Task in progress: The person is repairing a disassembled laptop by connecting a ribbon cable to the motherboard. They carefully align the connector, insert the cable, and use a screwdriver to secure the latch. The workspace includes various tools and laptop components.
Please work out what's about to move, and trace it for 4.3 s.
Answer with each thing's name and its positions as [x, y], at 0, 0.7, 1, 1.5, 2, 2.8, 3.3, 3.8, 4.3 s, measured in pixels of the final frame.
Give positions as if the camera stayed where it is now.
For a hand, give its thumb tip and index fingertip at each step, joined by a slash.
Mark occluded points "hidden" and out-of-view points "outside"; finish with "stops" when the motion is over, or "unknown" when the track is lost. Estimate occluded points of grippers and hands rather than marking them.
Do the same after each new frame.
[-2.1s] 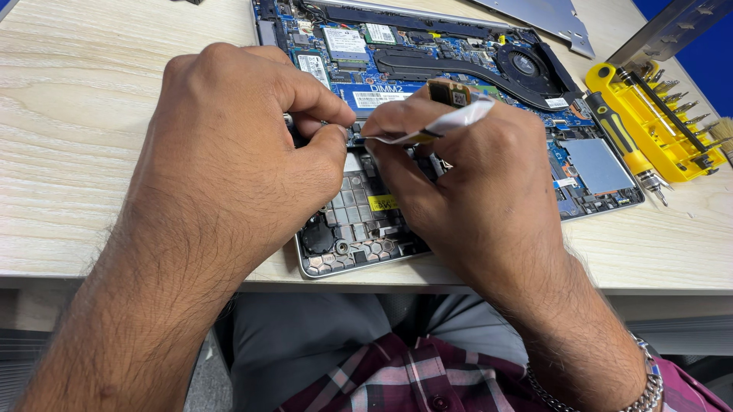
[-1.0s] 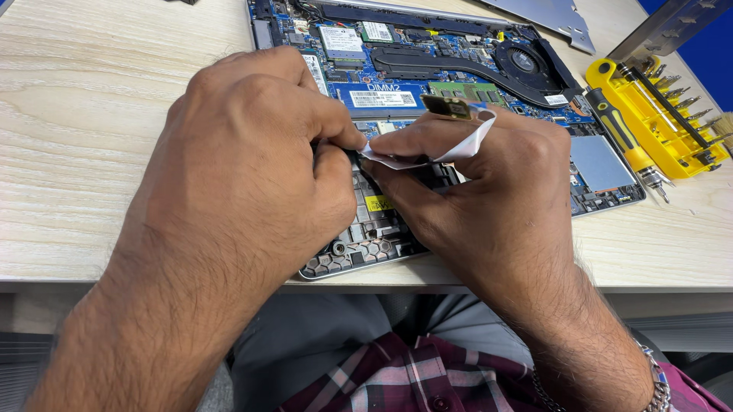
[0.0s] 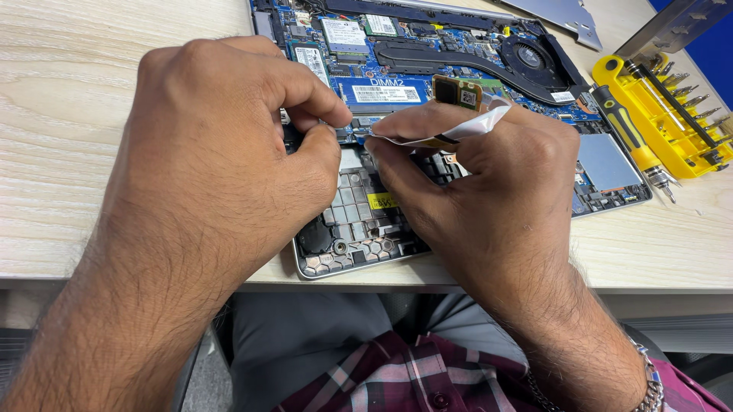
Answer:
white ribbon cable with small sensor board: [456, 133] [490, 121] [504, 102] [473, 148] [452, 143] [452, 144] [442, 134] [450, 127] [445, 112]
left hand: [320, 135]/[333, 120] [343, 120]/[337, 120] [336, 117]/[334, 114] [331, 116]/[334, 109] [331, 118]/[337, 103] stops
right hand: [374, 140]/[393, 124] [403, 144]/[409, 135] [408, 141]/[414, 128] [387, 146]/[392, 120] [382, 153]/[384, 135] [378, 157]/[378, 133] [375, 150]/[375, 131] [376, 144]/[375, 127] [376, 141]/[381, 127]

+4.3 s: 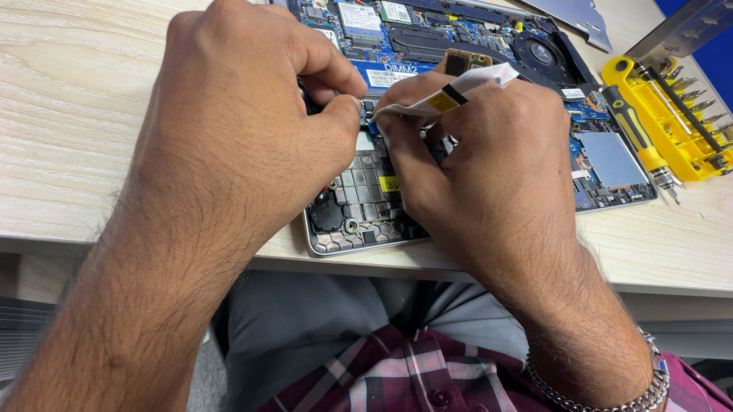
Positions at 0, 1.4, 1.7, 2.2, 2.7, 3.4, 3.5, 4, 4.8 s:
white ribbon cable with small sensor board: [456, 95] [471, 86] [475, 80] [458, 92] [463, 101] [455, 106] [454, 106] [445, 110] [443, 118]
left hand: [345, 97]/[353, 85] [345, 107]/[345, 87] [344, 108]/[348, 89] [345, 115]/[353, 93] [347, 111]/[351, 92] [342, 116]/[356, 98] [340, 115]/[357, 98] [334, 118]/[348, 115] [330, 140]/[330, 143]
right hand: [387, 122]/[391, 108] [391, 112]/[392, 98] [395, 115]/[399, 103] [393, 118]/[394, 104] [398, 125]/[389, 110] [396, 128]/[388, 111] [392, 127]/[388, 113] [390, 130]/[400, 122] [385, 133]/[401, 125]

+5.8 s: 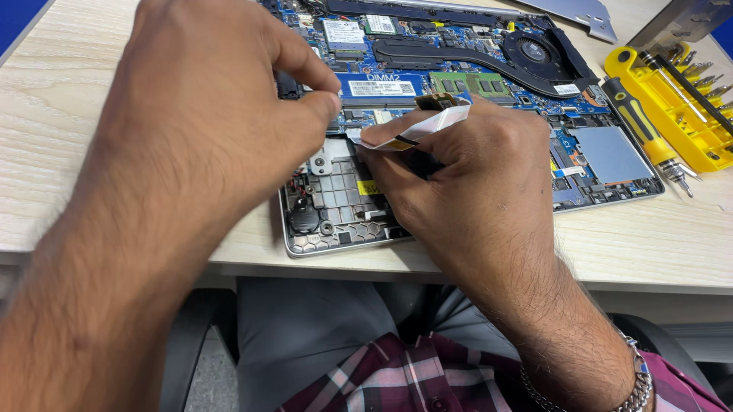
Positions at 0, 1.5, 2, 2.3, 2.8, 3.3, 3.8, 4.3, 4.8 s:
white ribbon cable with small sensor board: [418, 132] [416, 147] [417, 143] [413, 143] [413, 146] [471, 138] [548, 132] [555, 136] [582, 130]
left hand: [318, 102]/[313, 84] [339, 115]/[320, 108] [333, 107]/[328, 95] [338, 128]/[335, 118] [330, 127]/[336, 111] [320, 130]/[334, 122] [322, 131]/[318, 108] [326, 113]/[320, 89] [371, 110]/[359, 87]
right hand: [368, 143]/[370, 126] [370, 155]/[373, 135] [369, 156]/[370, 133] [367, 152]/[367, 130] [368, 158]/[367, 141] [404, 156]/[411, 149] [459, 144]/[468, 135] [458, 153]/[467, 138] [490, 147]/[498, 134]

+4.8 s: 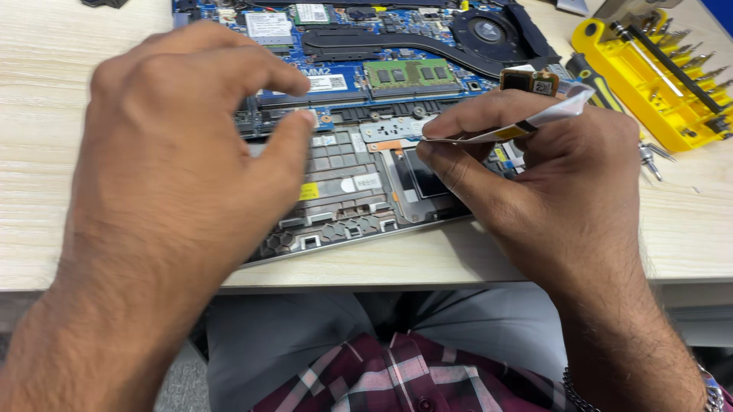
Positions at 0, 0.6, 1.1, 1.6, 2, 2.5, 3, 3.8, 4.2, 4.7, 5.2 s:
white ribbon cable with small sensor board: [529, 124] [491, 120] [624, 126] [718, 88] [598, 108] [696, 56] [708, 55] [688, 67] [601, 100] [557, 99] [594, 100]
left hand: [299, 117]/[284, 92] [391, 161]/[379, 156] [424, 152]/[405, 148] [472, 146]/[452, 140] [467, 147]/[446, 143] [472, 144]/[458, 142] [478, 128]/[463, 120] [264, 78]/[264, 72] [233, 76]/[219, 75] [284, 119]/[266, 109] [418, 130]/[416, 106]
right hand: [435, 148]/[442, 132] [427, 178]/[431, 162] [520, 135]/[532, 122] [588, 117]/[594, 107] [528, 130]/[539, 111] [569, 97]/[577, 102] [585, 104]/[599, 109] [562, 104]/[569, 97] [492, 124]/[500, 110] [459, 133]/[461, 119] [470, 137]/[477, 115]

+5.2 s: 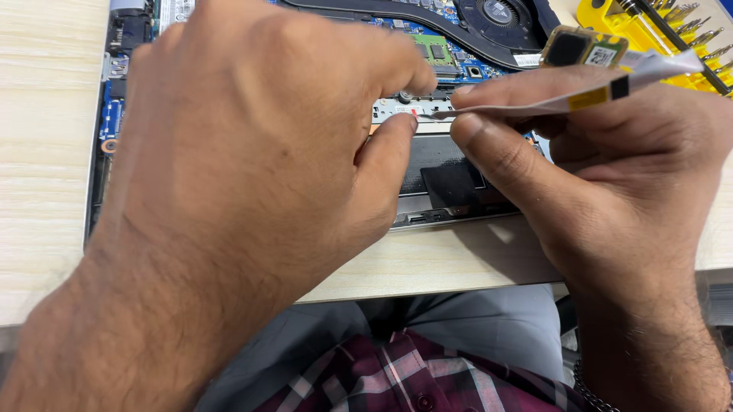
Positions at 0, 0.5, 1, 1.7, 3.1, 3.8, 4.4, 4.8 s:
white ribbon cable with small sensor board: [616, 89] [606, 96] [598, 104] [565, 167] [553, 73] [316, 113] [274, 159] [301, 80]
left hand: [405, 113]/[405, 84] [409, 116]/[411, 107] [422, 122]/[416, 113] [395, 102]/[393, 79] [168, 13]/outside [198, 132]/[223, 57] [197, 120]/[222, 79] [178, 90]/[175, 53]
right hand: [466, 126]/[476, 101] [468, 137]/[482, 104] [461, 136]/[476, 113] [451, 138]/[466, 120] [443, 124]/[451, 114] [420, 111]/[408, 93] [394, 123]/[366, 112] [421, 86]/[398, 74]

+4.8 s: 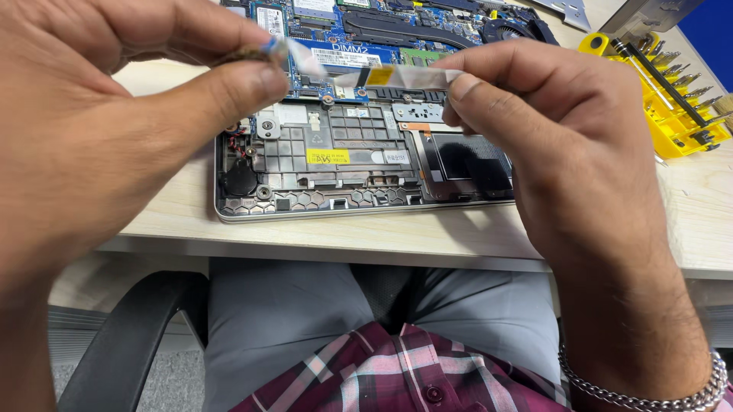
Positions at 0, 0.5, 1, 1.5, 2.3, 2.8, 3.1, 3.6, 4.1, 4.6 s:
white ribbon cable with small sensor board: [364, 77] [388, 55] [398, 134] [400, 130] [366, 123] [333, 134] [319, 139] [327, 138] [347, 157] [306, 102]
left hand: [266, 76]/[264, 47] [265, 63]/[272, 43] [281, 119]/[279, 107] [311, 109]/[302, 95] [278, 103]/[276, 95] [240, 87]/[238, 76] [231, 82]/[232, 71] [209, 75]/[221, 62] [211, 76]/[223, 69] [223, 78]/[222, 69]
right hand: [463, 89]/[441, 80] [467, 76]/[449, 62] [468, 98]/[460, 84] [464, 91]/[451, 82] [359, 130]/[372, 104] [320, 158]/[334, 123] [332, 159]/[323, 122] [339, 167]/[329, 126] [375, 175]/[333, 132] [317, 115]/[323, 83]

